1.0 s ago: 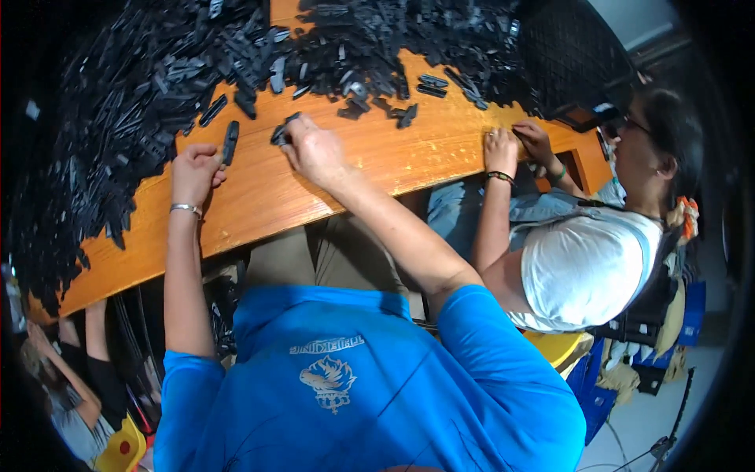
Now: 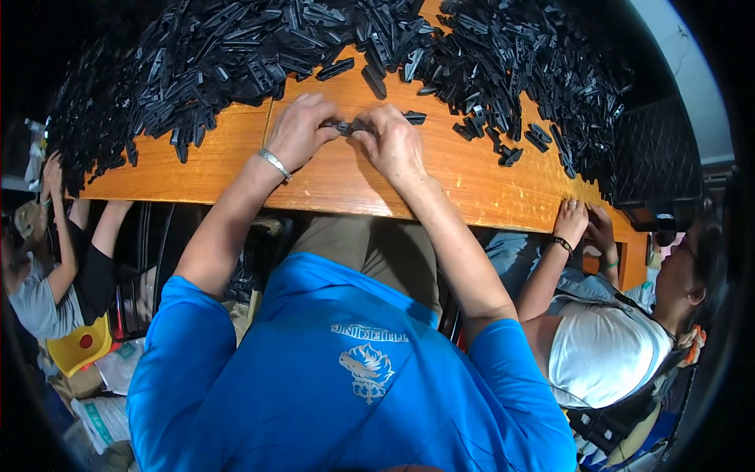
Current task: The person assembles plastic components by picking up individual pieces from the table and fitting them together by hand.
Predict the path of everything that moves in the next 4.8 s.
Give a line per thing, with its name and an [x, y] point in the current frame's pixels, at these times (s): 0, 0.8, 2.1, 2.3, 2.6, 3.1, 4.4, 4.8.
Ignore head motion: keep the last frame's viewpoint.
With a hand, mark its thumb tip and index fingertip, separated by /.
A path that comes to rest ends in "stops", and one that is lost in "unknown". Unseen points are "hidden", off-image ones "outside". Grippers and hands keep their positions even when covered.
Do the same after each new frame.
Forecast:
long black plastic clip body: [335, 126] [268, 179] hidden hidden hidden hidden hidden hidden
long black plastic clip body: [410, 118] [410, 118] [367, 134] [366, 136] [363, 131] [221, 220] hidden hidden
long black plastic clip body: [374, 81] [374, 81] [374, 81] [374, 81] [374, 81] [374, 81] [378, 88] [361, 116]
small black plastic clip lever: hidden hidden hidden hidden hidden hidden [436, 141] [401, 146]
left hand: [332, 133]/[336, 117] [252, 176]/[259, 162] [361, 140]/[356, 130] [361, 142]/[356, 132] [360, 139]/[355, 130] [199, 203]/[203, 190] [376, 92]/[379, 84] [364, 132]/[357, 116]
right hand: [358, 135]/[362, 121] [325, 162]/[327, 147] [401, 139]/[402, 125] [395, 141]/[394, 127] [379, 136]/[379, 124] [478, 147]/[485, 136] [431, 149]/[439, 137] [403, 156]/[405, 137]

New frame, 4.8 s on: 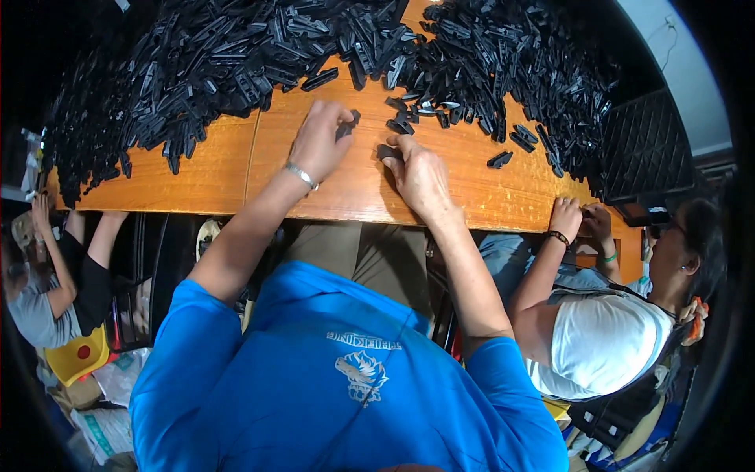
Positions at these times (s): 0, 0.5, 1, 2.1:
long black plastic clip body: [347, 124] [328, 151] [322, 145] hidden
small black plastic clip lever: [388, 152] [358, 149] hidden hidden
long black plastic clip body: [320, 79] [320, 79] [320, 79] [330, 91]
left hand: [351, 140]/[344, 124] [319, 158]/[317, 145] [321, 155]/[314, 147] [325, 91]/[325, 85]
right hand: [390, 162]/[391, 143] [355, 157]/[356, 141] [337, 157]/[338, 144] [401, 140]/[409, 123]

